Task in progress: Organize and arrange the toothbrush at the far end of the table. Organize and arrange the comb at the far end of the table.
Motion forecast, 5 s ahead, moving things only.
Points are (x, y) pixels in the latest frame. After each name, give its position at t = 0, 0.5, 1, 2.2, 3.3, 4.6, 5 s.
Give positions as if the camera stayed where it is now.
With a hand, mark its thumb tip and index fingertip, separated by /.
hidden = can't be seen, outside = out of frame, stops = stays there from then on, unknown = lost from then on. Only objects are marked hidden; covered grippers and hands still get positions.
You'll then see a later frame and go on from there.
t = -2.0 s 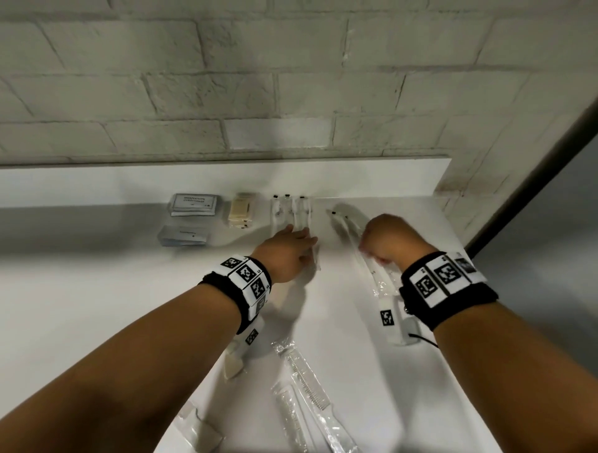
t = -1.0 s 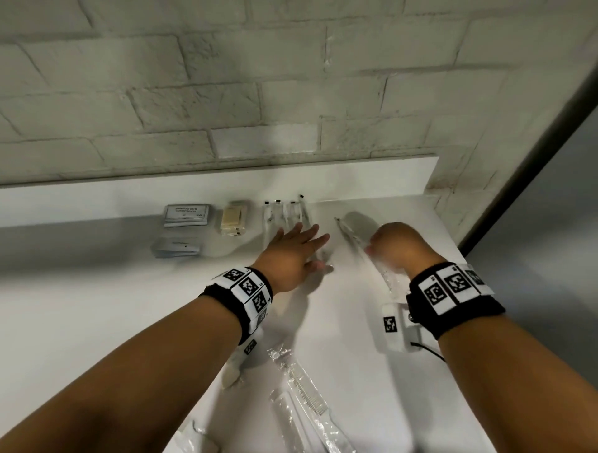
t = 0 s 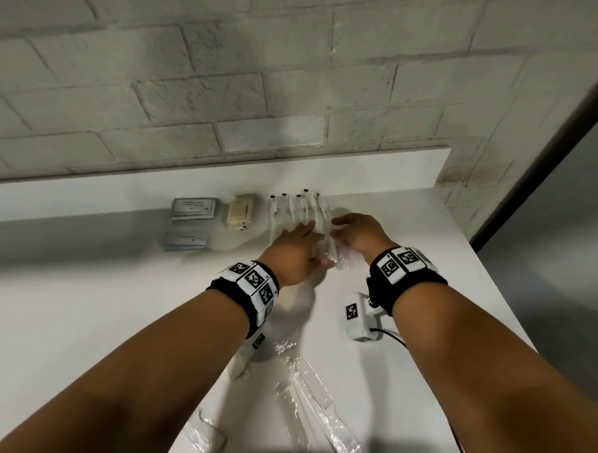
wrapped white toothbrush: (329, 230) (326, 215) stops
comb in clear wrapper: (203, 432) (203, 432) hidden outside (55, 443) (385, 314) (372, 240)
comb in clear wrapper: (315, 390) (315, 390) (315, 390) (295, 422) outside (429, 309) (431, 224)
left hand: (325, 260)/(321, 233) (245, 326)/(254, 297) (215, 375)/(210, 349) outside/(208, 417) (73, 433)/(73, 409) (396, 297)/(398, 300) (376, 218)/(391, 219)
right hand: (330, 237)/(330, 226) (336, 315)/(362, 325) (318, 426)/(336, 390) outside/(318, 439) outside/(148, 443) (434, 282)/(448, 280) (447, 222)/(444, 219)

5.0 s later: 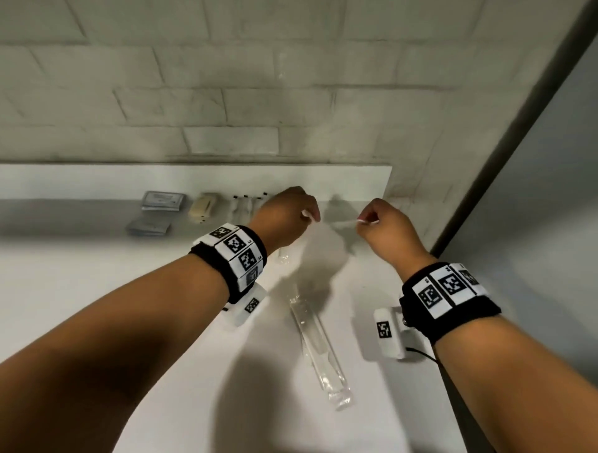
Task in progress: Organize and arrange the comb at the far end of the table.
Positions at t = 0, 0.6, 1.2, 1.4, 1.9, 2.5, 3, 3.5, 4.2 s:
comb in clear wrapper: (297, 235) (312, 239) (306, 236) (306, 237) (312, 237) stops
comb in clear wrapper: (350, 227) (341, 243) (325, 240) stops
comb in clear wrapper: (320, 351) (320, 351) (320, 351) (320, 351) (322, 351) (326, 335) (351, 297) (357, 255) (342, 245)
left hand: (302, 217)/(316, 219) (310, 237)/(316, 224) (308, 252)/(304, 237) (307, 252)/(302, 239) (306, 250)/(300, 241) (306, 249)/(303, 236) (306, 250)/(302, 240) (322, 242)/(322, 232) (325, 249)/(319, 245)
right hand: (363, 226)/(360, 222) (355, 254)/(345, 239) (327, 255)/(324, 235) (328, 257)/(323, 234) (302, 330)/(315, 310) (316, 312)/(319, 310) (327, 271)/(340, 269) (359, 254)/(351, 233) (340, 253)/(335, 229)

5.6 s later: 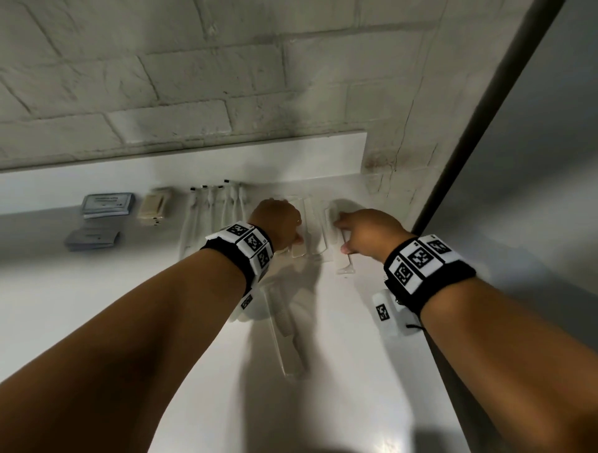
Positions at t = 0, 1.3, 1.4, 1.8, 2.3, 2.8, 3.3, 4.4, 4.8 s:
comb in clear wrapper: (341, 241) (336, 226) (337, 226) (344, 227) (344, 227) (344, 227) (344, 227) hidden hidden
comb in clear wrapper: (283, 329) (283, 329) (283, 329) (281, 337) (293, 277) (381, 231) (370, 222) hidden hidden
left hand: (304, 235)/(296, 223) (278, 240)/(270, 234) (279, 242)/(271, 233) (280, 236)/(276, 227) (284, 247)/(282, 233) (325, 228)/(323, 218) (343, 231)/(337, 215) (308, 241)/(299, 227) (280, 231)/(276, 227)
right hand: (344, 247)/(336, 223) (342, 228)/(347, 188) (318, 235)/(322, 214) (261, 338)/(280, 294) (306, 285)/(299, 267) (376, 218)/(369, 210) (359, 234)/(354, 218) (318, 239)/(320, 240) (304, 240)/(303, 238)

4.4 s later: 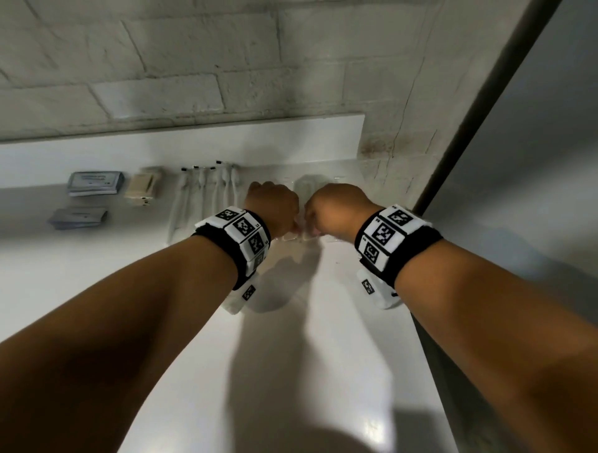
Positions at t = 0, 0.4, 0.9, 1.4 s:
left hand: (300, 225)/(292, 211) (272, 214)/(268, 211) (274, 216)/(271, 207) (312, 222)/(313, 206)
right hand: (310, 223)/(313, 225) (296, 224)/(295, 222) (298, 218)/(290, 210) (359, 220)/(354, 212)

